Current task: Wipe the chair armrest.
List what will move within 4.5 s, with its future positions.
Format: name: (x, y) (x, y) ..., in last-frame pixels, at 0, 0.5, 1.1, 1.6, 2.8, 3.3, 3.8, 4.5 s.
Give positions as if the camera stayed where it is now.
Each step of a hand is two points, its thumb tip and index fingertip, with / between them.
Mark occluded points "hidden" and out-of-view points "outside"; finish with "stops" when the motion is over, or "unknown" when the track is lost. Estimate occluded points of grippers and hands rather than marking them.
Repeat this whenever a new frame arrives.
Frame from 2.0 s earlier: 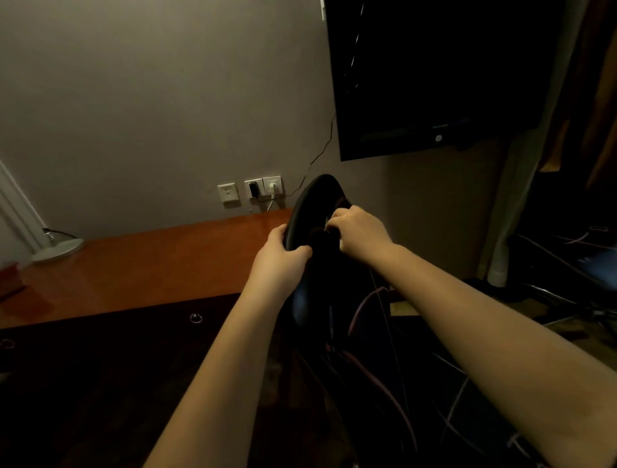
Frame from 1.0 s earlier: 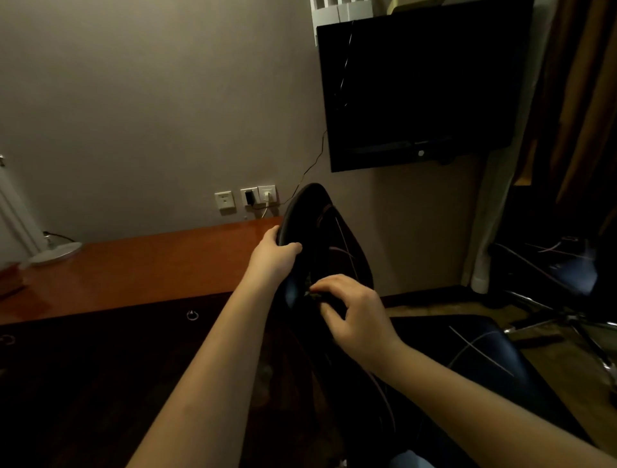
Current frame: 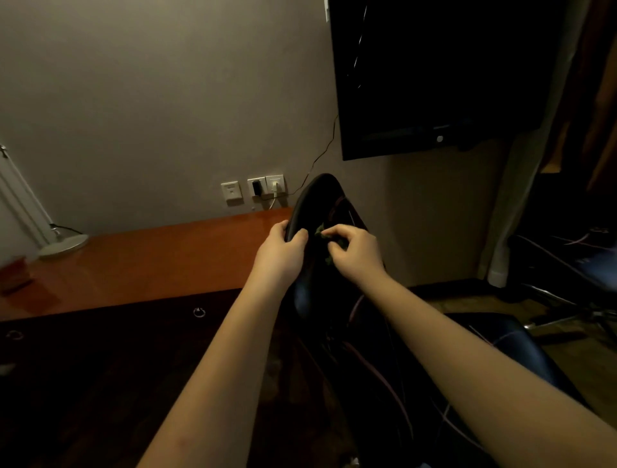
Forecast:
dark green cloth: (330, 244) (322, 330) (327, 243) (350, 254) (334, 253) (332, 230) (337, 274) (339, 289)
left hand: (303, 225)/(291, 215) (292, 221)/(287, 217) (280, 230)/(278, 219) (290, 223)/(287, 216) (290, 226)/(286, 217) (289, 224)/(286, 213) (291, 228)/(288, 218) (291, 229)/(287, 217)
right hand: (329, 241)/(321, 232) (323, 337)/(307, 315) (333, 245)/(318, 235) (347, 245)/(345, 238) (327, 249)/(325, 239) (339, 224)/(327, 215) (341, 283)/(324, 269) (343, 300)/(327, 281)

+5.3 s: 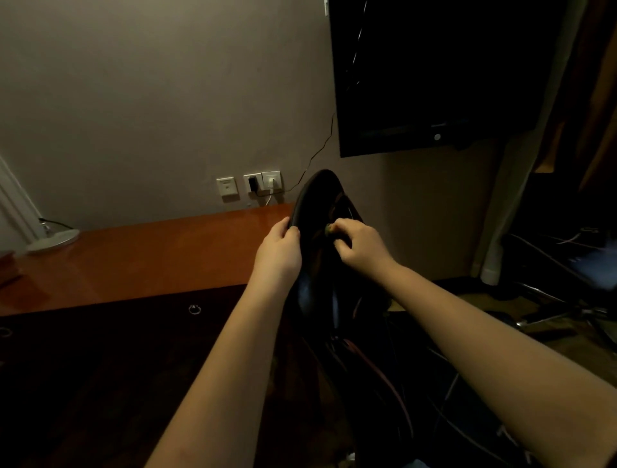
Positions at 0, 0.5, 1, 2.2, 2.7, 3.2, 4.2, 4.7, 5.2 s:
dark green cloth: (336, 236) (351, 310) (362, 340) (351, 356) (331, 346) (337, 304) (354, 348) (350, 335) (360, 330)
right hand: (338, 241)/(329, 236) (344, 338)/(332, 321) (351, 367)/(339, 340) (336, 377)/(328, 353) (325, 376)/(324, 327) (328, 277)/(324, 253) (350, 353)/(343, 331) (355, 336)/(331, 324) (369, 341)/(352, 316)

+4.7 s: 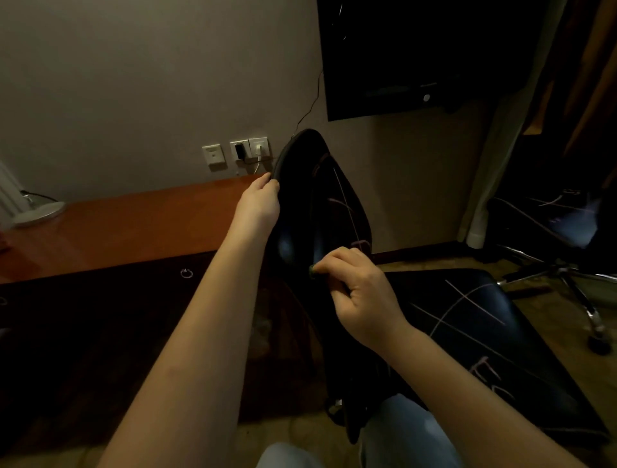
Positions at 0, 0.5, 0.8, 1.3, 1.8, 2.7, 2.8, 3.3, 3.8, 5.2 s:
dark green cloth: (327, 277) (337, 273) (327, 281) (347, 300) (325, 279) (326, 279) (330, 285) (357, 312) (337, 288) (345, 295)
left hand: (272, 181)/(268, 171) (273, 180)/(269, 171) (271, 181)/(269, 171) (273, 181)/(270, 172) (275, 182)/(270, 171) (297, 232)/(290, 210) (297, 236)/(291, 218) stops
right hand: (332, 277)/(310, 268) (345, 282)/(330, 261) (328, 289)/(316, 269) (350, 303)/(337, 289) (329, 282)/(316, 266) (326, 283)/(314, 261) (331, 293)/(321, 269) (358, 320)/(350, 304) (340, 297)/(332, 278) (346, 297)/(336, 284)

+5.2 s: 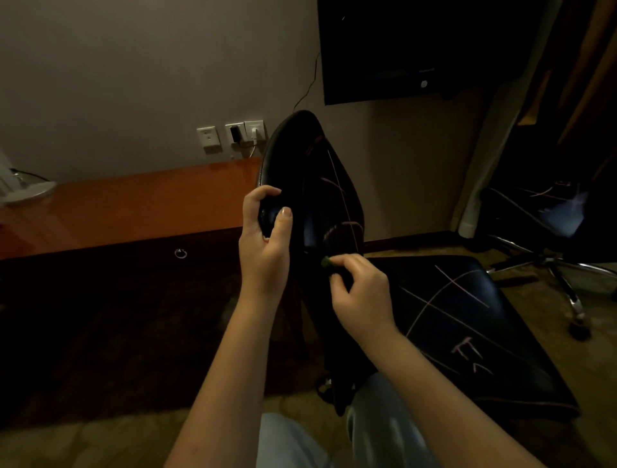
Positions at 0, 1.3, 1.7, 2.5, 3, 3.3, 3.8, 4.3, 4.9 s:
dark green cloth: (335, 269) (319, 257) (353, 293) (345, 282) (317, 252) (354, 293) (317, 255) (359, 301) (322, 258)
right hand: (335, 271)/(326, 260) (320, 270)/(313, 247) (353, 301)/(344, 282) (350, 291)/(338, 273) (318, 257)/(307, 239) (358, 299)/(346, 284) (309, 254)/(306, 241) (361, 309)/(353, 296) (323, 262)/(315, 246)

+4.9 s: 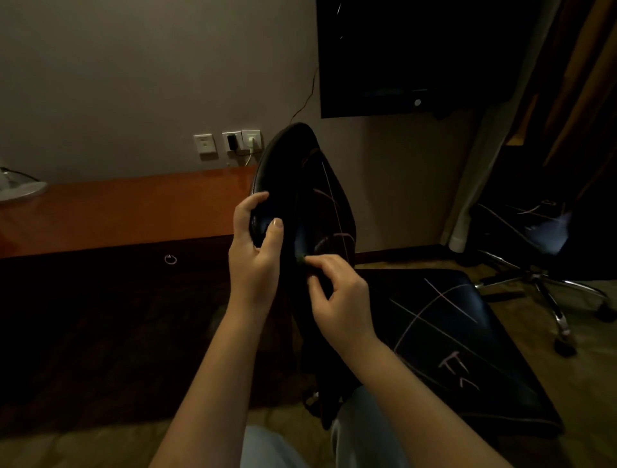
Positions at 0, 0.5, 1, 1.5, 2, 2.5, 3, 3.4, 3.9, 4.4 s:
dark green cloth: (310, 268) (351, 316) (321, 283) (329, 290) (330, 293) (321, 282) (342, 310) (313, 275) (331, 301) (306, 241)
left hand: (279, 219)/(270, 194) (296, 241)/(287, 228) (291, 246)/(286, 244) (288, 245)/(282, 237) (289, 246)/(283, 239) (289, 245)/(284, 243) (290, 246)/(282, 236) (291, 245)/(285, 239) (291, 246)/(282, 234) (292, 246)/(285, 233)
right hand: (311, 273)/(304, 256) (350, 319)/(341, 310) (322, 286)/(315, 275) (329, 292)/(320, 283) (329, 296)/(323, 286) (322, 283)/(313, 275) (345, 327)/(339, 302) (319, 288)/(309, 262) (331, 329)/(336, 292) (305, 263)/(306, 226)

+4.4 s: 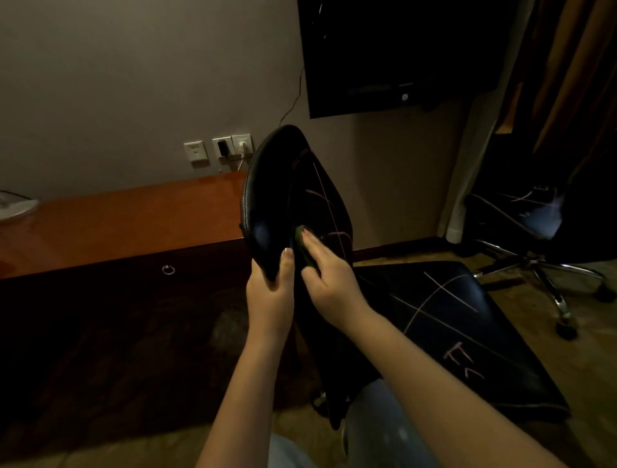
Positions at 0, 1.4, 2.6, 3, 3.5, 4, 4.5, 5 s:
dark green cloth: (303, 243) (343, 315) (348, 319) (336, 308) (338, 309) (346, 311) (358, 324) (358, 328)
left hand: (289, 249)/(281, 237) (289, 251)/(282, 241) (286, 250)/(278, 239) (290, 264)/(293, 272) (290, 255)/(283, 246) (285, 252)/(288, 251) (325, 284)/(306, 271) (322, 315)/(311, 315)
right hand: (304, 265)/(302, 229) (341, 327)/(339, 305) (352, 325)/(340, 308) (341, 308)/(329, 295) (335, 332)/(330, 298) (353, 325)/(343, 302) (365, 334)/(354, 313) (363, 338)/(356, 319)

